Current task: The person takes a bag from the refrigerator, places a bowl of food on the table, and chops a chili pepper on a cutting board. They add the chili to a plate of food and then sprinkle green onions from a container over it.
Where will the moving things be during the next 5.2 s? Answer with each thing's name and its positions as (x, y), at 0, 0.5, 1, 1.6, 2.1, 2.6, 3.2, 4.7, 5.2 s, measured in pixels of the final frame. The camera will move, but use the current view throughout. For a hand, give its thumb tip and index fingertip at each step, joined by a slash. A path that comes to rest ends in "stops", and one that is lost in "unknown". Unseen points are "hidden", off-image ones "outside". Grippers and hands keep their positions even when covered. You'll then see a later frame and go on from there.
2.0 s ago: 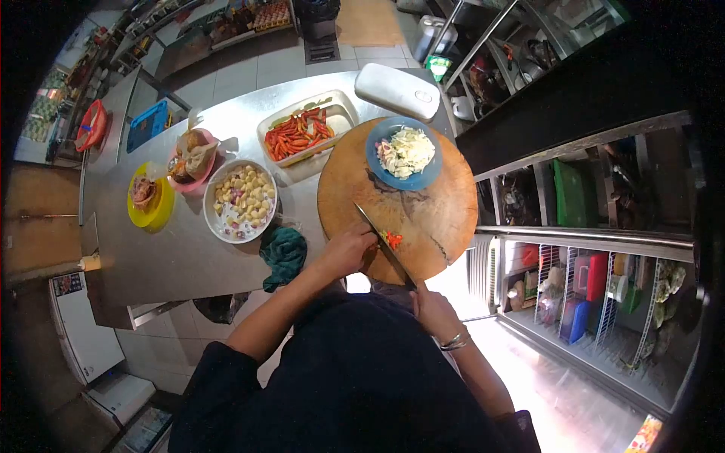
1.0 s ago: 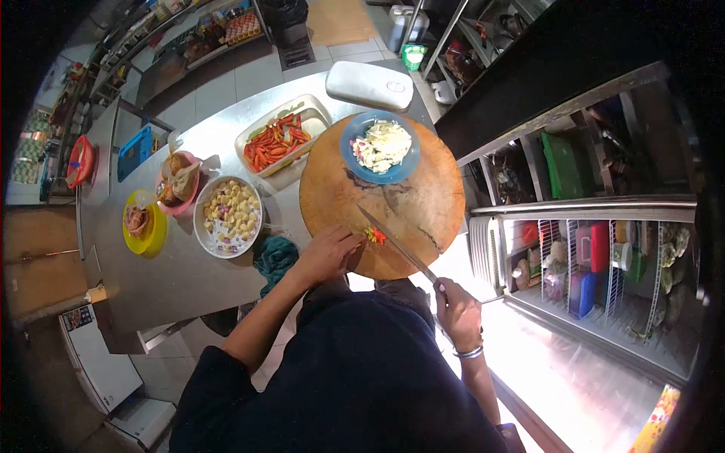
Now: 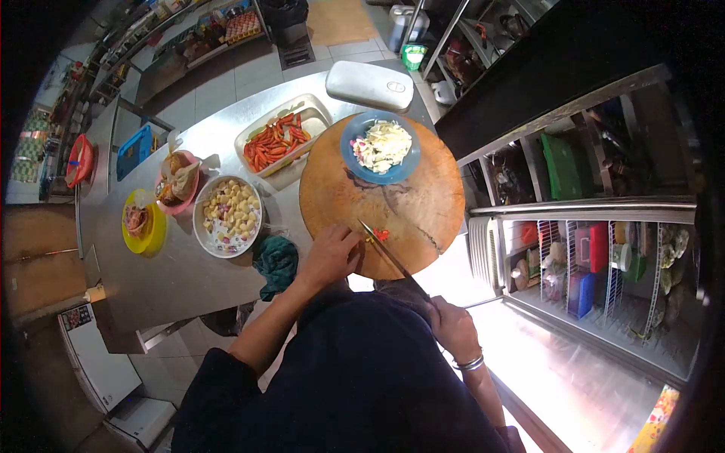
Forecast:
black-handled kitchen knife: (400, 266) (395, 267) (389, 264) (426, 286) (388, 260) (381, 258) (375, 254) (381, 256) (393, 197)
small chili pepper: (366, 239) (364, 239) (363, 242) (328, 249) (367, 241) (363, 241) (363, 240) hidden hidden
chopped chili pieces: (381, 234) (381, 234) (381, 234) (381, 234) (381, 234) (381, 234) (381, 234) (367, 237) (376, 164)
left hand: (357, 249)/(359, 237) (364, 247)/(362, 239) (360, 256)/(359, 249) (326, 249)/(323, 242) (357, 255)/(366, 243) (359, 252)/(365, 242) (357, 253)/(362, 243) (372, 245)/(370, 221) (379, 174)/(375, 147)
right hand: (429, 304)/(431, 301) (424, 308)/(429, 306) (419, 299)/(425, 295) (456, 321)/(457, 318) (421, 296)/(427, 295) (412, 293)/(420, 292) (403, 290)/(410, 290) (400, 296)/(402, 300) (406, 238)/(409, 246)

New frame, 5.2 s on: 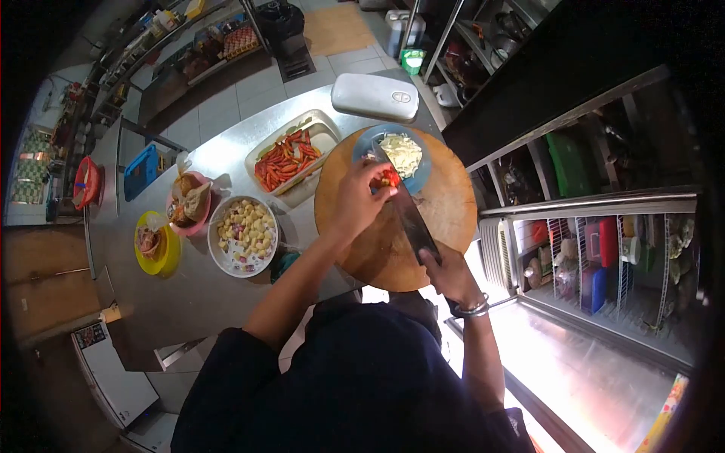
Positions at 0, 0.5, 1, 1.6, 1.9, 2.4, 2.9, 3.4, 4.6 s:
black-handled kitchen knife: (408, 212) (406, 196) (396, 261) (399, 239) (361, 245) (317, 255) (386, 283) (389, 216) (362, 220)
chopped chili pieces: (389, 178) (372, 164) (373, 172) stops
teal cloth: (283, 265) (283, 265) (284, 264) (348, 296) (343, 313) (366, 324) (259, 334) (194, 284) hidden
white bowl of garlic cloves: (244, 236) (244, 236) (244, 236) (244, 236) (244, 236) (244, 236) (244, 236) (244, 236) (353, 230)
left hand: (393, 190)/(388, 164) (386, 188)/(387, 169) (314, 270)/(305, 254) (351, 301)/(347, 292) (318, 311)/(329, 293) (363, 319)/(345, 303) (238, 346)/(235, 326) (203, 276)/(175, 283) (342, 321)/(334, 283)
right hand: (423, 251)/(426, 258) (420, 233)/(428, 237) (438, 273)/(440, 258) (442, 270)/(444, 256) (414, 290)/(413, 273) (395, 312)/(400, 312) (454, 316)/(457, 315) (422, 245)/(417, 228) (517, 271)/(500, 228)

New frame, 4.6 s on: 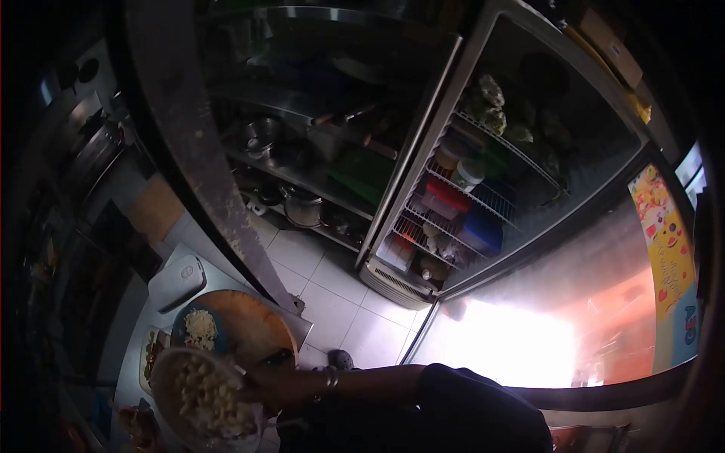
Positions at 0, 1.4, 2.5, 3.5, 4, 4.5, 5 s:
white bowl of garlic cloves: (206, 399) (287, 344) (224, 397) stops
white rectangular lid: (177, 282) (177, 282) (177, 282) (158, 363) stops
rectangular container of red chilies: (153, 357) (153, 357) (153, 357) (153, 357) (159, 374) stops
left hand: outside/(201, 442) (183, 422)/(189, 422) (134, 295)/(128, 297) (154, 390)/(146, 393) (150, 393)/(148, 394) (154, 398)/(146, 397) (142, 389)/(145, 392)
right hand: (248, 382)/(235, 353) (335, 318)/(318, 314) (209, 329)/(206, 307) (156, 344)/(156, 323) (152, 347)/(157, 337) (153, 350)/(158, 340) (151, 343)/(158, 327)

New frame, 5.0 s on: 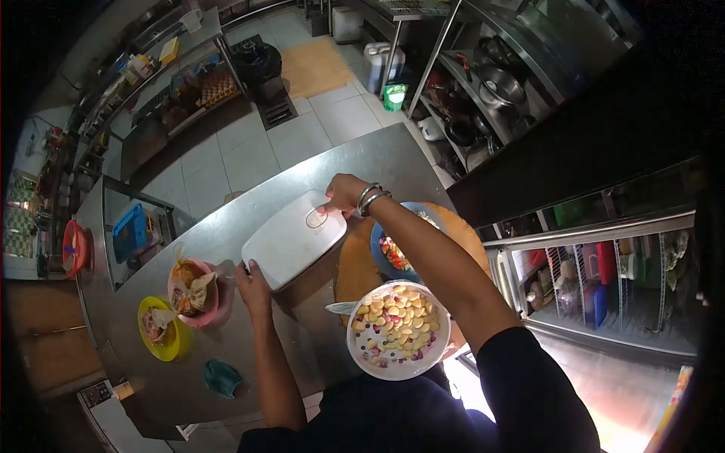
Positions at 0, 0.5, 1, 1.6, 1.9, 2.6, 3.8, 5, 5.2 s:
white bowl of garlic cloves: (398, 330) (398, 330) (398, 330) (398, 330) (398, 330) (398, 330) (442, 315) (646, 318) (650, 304)
white rectangular lid: (293, 239) (297, 242) (282, 230) (256, 231) (387, 299) (575, 310) hidden hidden hidden
rectangular container of red chilies: (296, 248) (299, 250) (284, 239) (265, 245) (394, 312) (574, 315) hidden hidden hidden
left hand: (250, 258)/(246, 259) (260, 263)/(252, 261) (241, 251)/(236, 251) (198, 266)/(211, 246) (242, 297)/(241, 272) (591, 325)/(567, 284) (450, 358)/(433, 354) unknown
right hand: (320, 214)/(333, 197) (325, 213)/(342, 203) (306, 195)/(326, 201) (299, 183)/(311, 177) (504, 319)/(497, 246) (595, 351)/(591, 338) (610, 285)/(610, 287) (632, 313)/(635, 321) (642, 300)/(649, 306)

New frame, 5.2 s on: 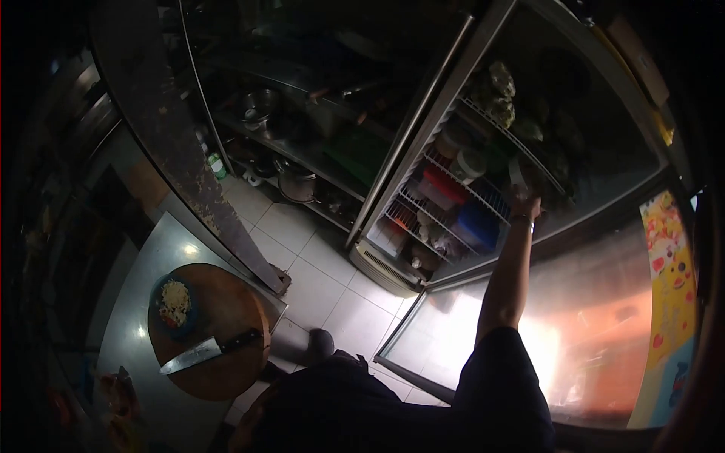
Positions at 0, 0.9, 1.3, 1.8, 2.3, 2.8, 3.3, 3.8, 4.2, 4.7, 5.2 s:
round tub of green onions: (468, 166) (446, 173) (215, 391) (203, 432) (189, 418) (194, 408) (190, 403) (188, 390) (184, 394) (190, 391) (180, 381)
round translucent lid: (472, 161) (456, 164) (208, 384) (189, 443) (192, 403) hidden hidden hidden hidden hidden hidden
left hand: (278, 403)/(289, 385) (291, 406)/(287, 368) (212, 398)/(200, 377) (187, 417)/(197, 404) (174, 416)/(177, 400) (171, 399)/(185, 390) (169, 391)/(183, 386) (166, 380)/(182, 370) (163, 380)/(179, 371) (169, 378)/(186, 368) (160, 370)/(171, 358)
right hand: (517, 183)/(534, 182) (444, 178)/(456, 156) (214, 393)/(201, 349) (217, 432)/(172, 430) (213, 401)/(176, 389) (190, 413)/(173, 410) (187, 408)/(179, 406) (172, 396)/(166, 394) (175, 403)/(165, 401) (185, 403)/(180, 401) (164, 385)/(158, 379)

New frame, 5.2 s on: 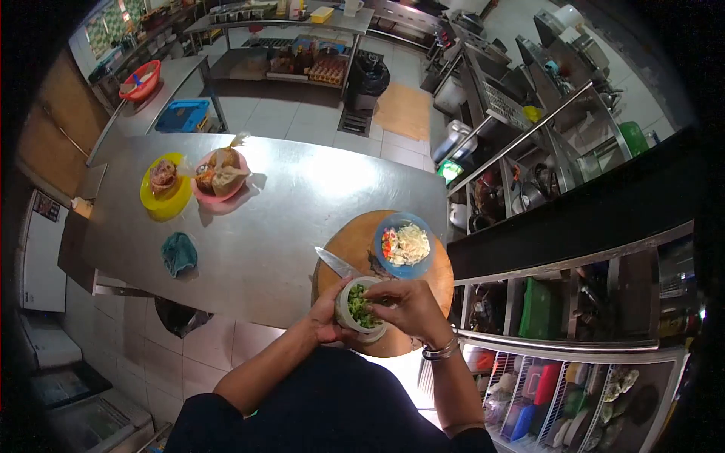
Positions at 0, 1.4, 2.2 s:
round tub of green onions: (362, 307) (324, 304) (295, 308)
pinch of chopped green onions: (367, 301) (399, 228) (407, 230)
left hand: (349, 273)/(375, 284) (300, 271)/(337, 278) (276, 286)/(308, 290)
right hand: (372, 306)/(369, 293) (404, 224)/(402, 218) (361, 326)/(351, 303)

